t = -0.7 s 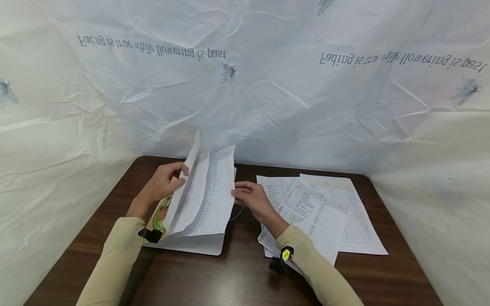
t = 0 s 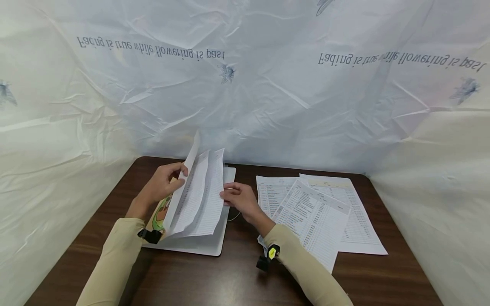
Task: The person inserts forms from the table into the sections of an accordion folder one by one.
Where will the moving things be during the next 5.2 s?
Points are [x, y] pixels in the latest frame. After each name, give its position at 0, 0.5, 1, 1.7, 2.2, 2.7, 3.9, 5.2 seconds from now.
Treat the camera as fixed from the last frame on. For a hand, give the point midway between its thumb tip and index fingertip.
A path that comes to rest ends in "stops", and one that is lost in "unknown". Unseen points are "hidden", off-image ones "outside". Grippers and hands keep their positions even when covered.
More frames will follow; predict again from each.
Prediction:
right hand: [221, 192] [214, 194] [211, 195] [246, 183] [289, 190] [324, 204] [347, 228] [345, 230]

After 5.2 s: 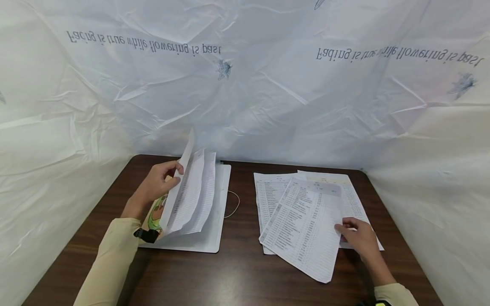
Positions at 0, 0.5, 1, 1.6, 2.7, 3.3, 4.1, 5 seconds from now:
white printed form: [303, 224] [306, 219] [307, 211] [304, 204] [264, 194] [248, 193] [245, 192] [236, 193]
right hand: [343, 227] [345, 221] [346, 216] [342, 206] [299, 193] [283, 191] [280, 188] [265, 187]

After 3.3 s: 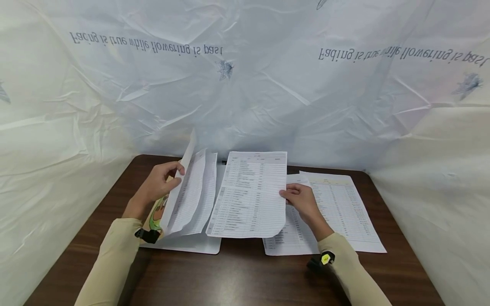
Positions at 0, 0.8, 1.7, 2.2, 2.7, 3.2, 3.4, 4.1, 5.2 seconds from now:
white printed form: [250, 194] [247, 193] [237, 193] [231, 193] [229, 194] [224, 195] [221, 196] [217, 197] [214, 197]
right hand: [284, 191] [281, 188] [267, 187] [260, 185] [258, 187] [250, 187] [247, 187] [232, 189] [218, 193]

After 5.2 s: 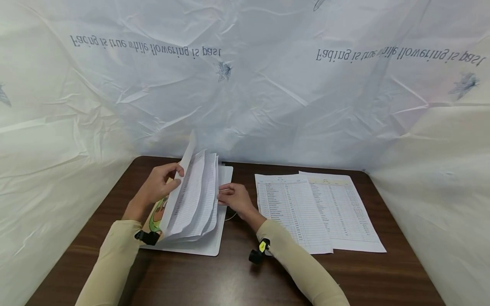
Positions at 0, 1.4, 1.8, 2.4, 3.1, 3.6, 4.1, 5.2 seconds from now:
white printed form: [292, 212] [292, 212] [292, 212] [292, 212] [292, 212] [290, 213] [291, 213] [286, 204]
right hand: [218, 194] [269, 181] [301, 187] [317, 200] [317, 204] [317, 205] [319, 205] [317, 198]

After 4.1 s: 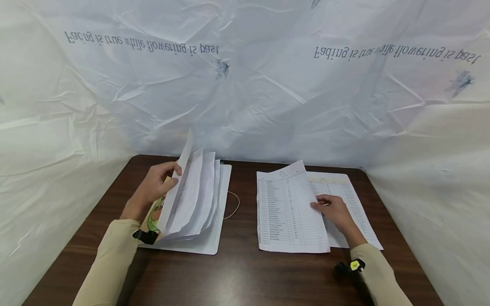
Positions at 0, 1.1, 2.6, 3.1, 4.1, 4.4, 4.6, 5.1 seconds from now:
white printed form: [291, 209] [287, 201] [257, 197] [252, 196] [247, 196] [244, 195] [241, 194] [233, 197]
right hand: [317, 203] [315, 196] [284, 196] [280, 196] [276, 194] [273, 194] [269, 193] [260, 195]

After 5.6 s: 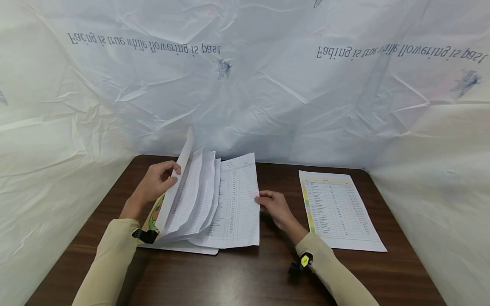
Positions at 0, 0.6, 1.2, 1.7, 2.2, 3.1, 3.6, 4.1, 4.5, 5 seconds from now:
white printed form: [230, 201] [231, 197] [225, 199] [222, 201] [221, 202] [217, 203] stops
right hand: [256, 198] [259, 198] [248, 199] [240, 200] [233, 201] [221, 201] [218, 201] [245, 186] [286, 180] [331, 184]

